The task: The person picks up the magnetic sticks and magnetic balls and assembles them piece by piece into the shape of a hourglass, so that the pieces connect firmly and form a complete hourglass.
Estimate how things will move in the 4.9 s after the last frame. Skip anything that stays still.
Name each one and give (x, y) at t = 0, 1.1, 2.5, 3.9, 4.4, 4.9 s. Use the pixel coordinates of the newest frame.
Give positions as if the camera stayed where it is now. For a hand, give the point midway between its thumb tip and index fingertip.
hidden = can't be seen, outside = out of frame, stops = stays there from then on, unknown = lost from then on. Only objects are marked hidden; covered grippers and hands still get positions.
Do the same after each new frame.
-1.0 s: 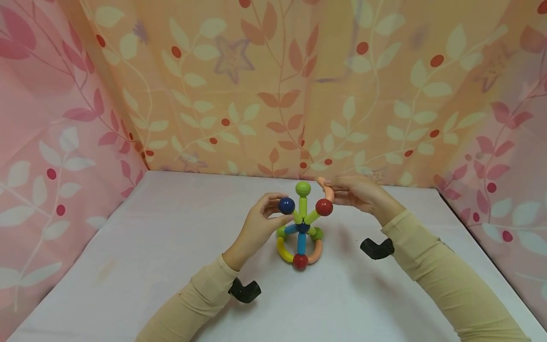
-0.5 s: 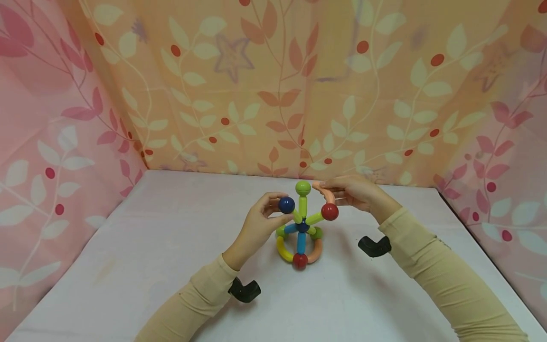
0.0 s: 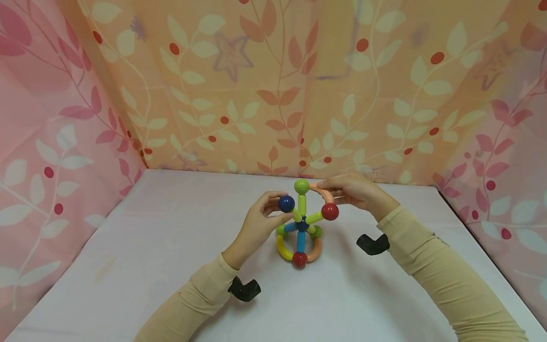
peach curved magnetic stick: (324, 192) (324, 192) (318, 189) (308, 182) stops
yellow curved magnetic stick: hidden hidden (406, 236) hidden (397, 225) (347, 211)
left hand: (289, 206) (289, 205) (283, 235) (285, 184) (294, 188) (296, 187)
right hand: (317, 187) (318, 188) (313, 231) unknown

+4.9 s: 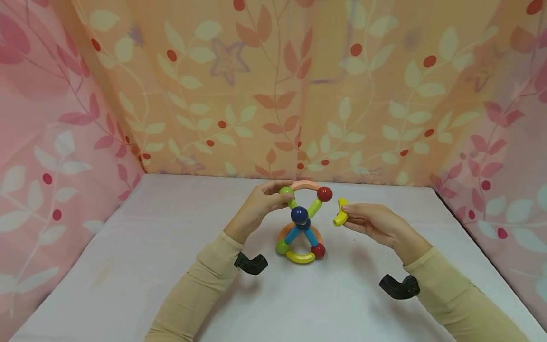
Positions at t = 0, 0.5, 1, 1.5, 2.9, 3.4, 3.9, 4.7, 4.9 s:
peach curved magnetic stick: (305, 184) (305, 184) (305, 184) (305, 184) (287, 187) (283, 194) stops
yellow curved magnetic stick: (343, 213) (330, 213) (322, 210) (320, 209) (319, 189) (310, 183) stops
yellow curved magnetic stick: (395, 229) (395, 229) (395, 229) (395, 229) (395, 229) (395, 229) (395, 230) (344, 223) (332, 222)
left hand: (293, 190) (293, 190) (292, 190) (292, 190) (277, 244) (278, 234) (271, 184) (285, 181) (285, 182)
right hand: (342, 208) (330, 207) (323, 202) (322, 204) (319, 228) (313, 218) (398, 217) (342, 215) (329, 215)

